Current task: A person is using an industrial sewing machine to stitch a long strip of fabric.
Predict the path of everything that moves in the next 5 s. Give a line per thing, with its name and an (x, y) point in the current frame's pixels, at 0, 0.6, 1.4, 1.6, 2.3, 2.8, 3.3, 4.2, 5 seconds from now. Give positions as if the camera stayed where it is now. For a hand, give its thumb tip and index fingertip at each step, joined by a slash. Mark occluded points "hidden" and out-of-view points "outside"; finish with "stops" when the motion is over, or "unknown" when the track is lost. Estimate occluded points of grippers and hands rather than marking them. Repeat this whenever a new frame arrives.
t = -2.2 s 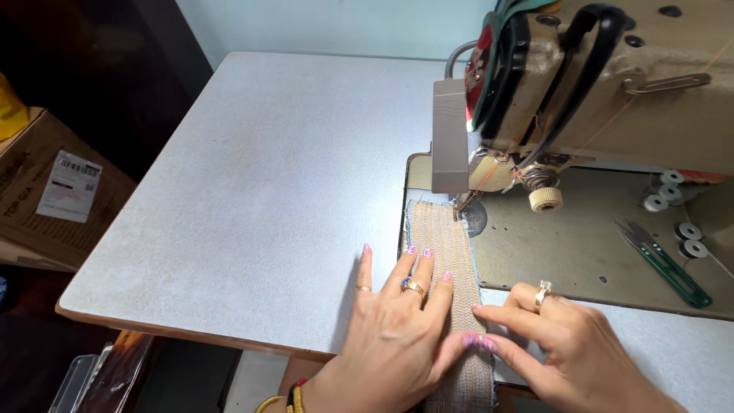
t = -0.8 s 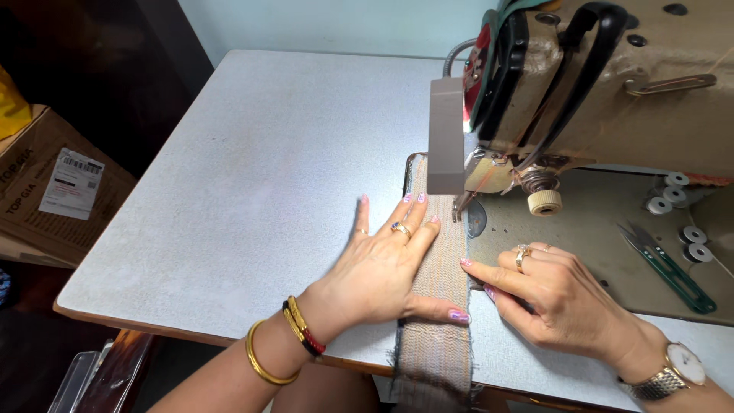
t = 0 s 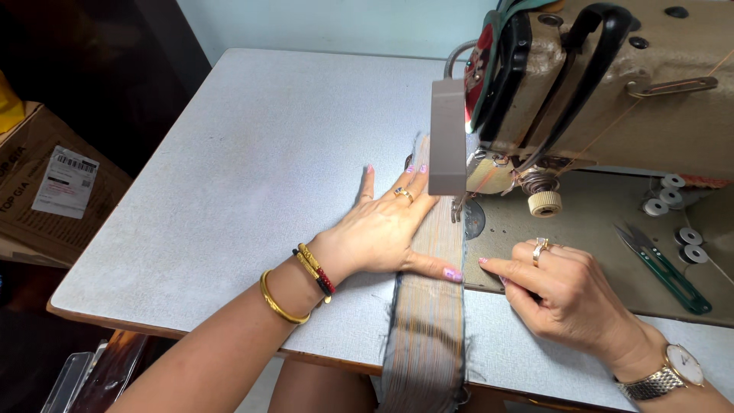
long beige woven fabric strip: (428, 310) (433, 286) (440, 259) (439, 249) (436, 231) (431, 214) (433, 203) (425, 182) (429, 158)
left hand: (454, 280)/(448, 186) (458, 253)/(439, 177) (469, 325)/(437, 236) (470, 315)/(439, 228) (462, 277)/(441, 200) (458, 251)/(444, 195) (469, 283)/(432, 196) (476, 311)/(437, 216) (463, 260)/(448, 193)
right hand: (509, 269)/(483, 265) (501, 282)/(462, 253) (497, 270)/(466, 250) (501, 268)/(469, 250) (506, 264)/(474, 250) (506, 264)/(476, 250) (507, 261)/(479, 249) (513, 263)/(481, 250) (517, 259)/(484, 249)

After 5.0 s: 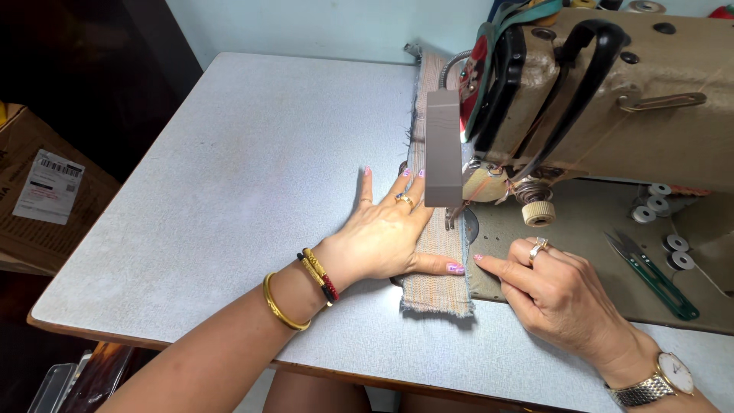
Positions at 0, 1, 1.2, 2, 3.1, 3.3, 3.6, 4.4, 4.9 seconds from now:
long beige woven fabric strip: (424, 166) (424, 153) (423, 148) (424, 119) (254, 220) (254, 218) (253, 218) (440, 324) (478, 329)
left hand: (459, 270)/(443, 201) (431, 264)/(431, 218) (431, 253)/(437, 205) (440, 172)/(440, 145) (389, 238)/(342, 240) (385, 241)/(337, 213) (372, 239)/(333, 216) (421, 387)/(430, 323) (487, 399)/(479, 336)
right hand: (513, 268)/(480, 258) (492, 282)/(462, 262) (491, 280)/(464, 253) (494, 274)/(466, 249) (481, 285)/(454, 252) (479, 283)/(455, 249) (481, 282)/(452, 251) (474, 271)/(478, 235) (487, 271)/(482, 236)

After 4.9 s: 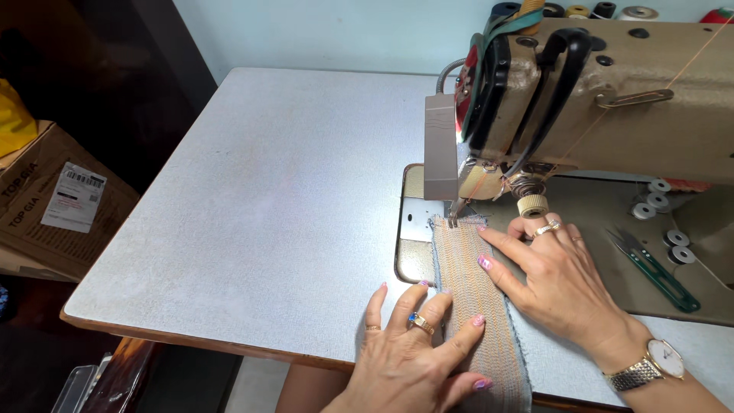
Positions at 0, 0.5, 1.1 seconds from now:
long beige woven fabric strip: (479, 319) (476, 311) (473, 306)
left hand: (488, 383)/(480, 324) (477, 353)/(472, 298) (464, 321)/(465, 274)

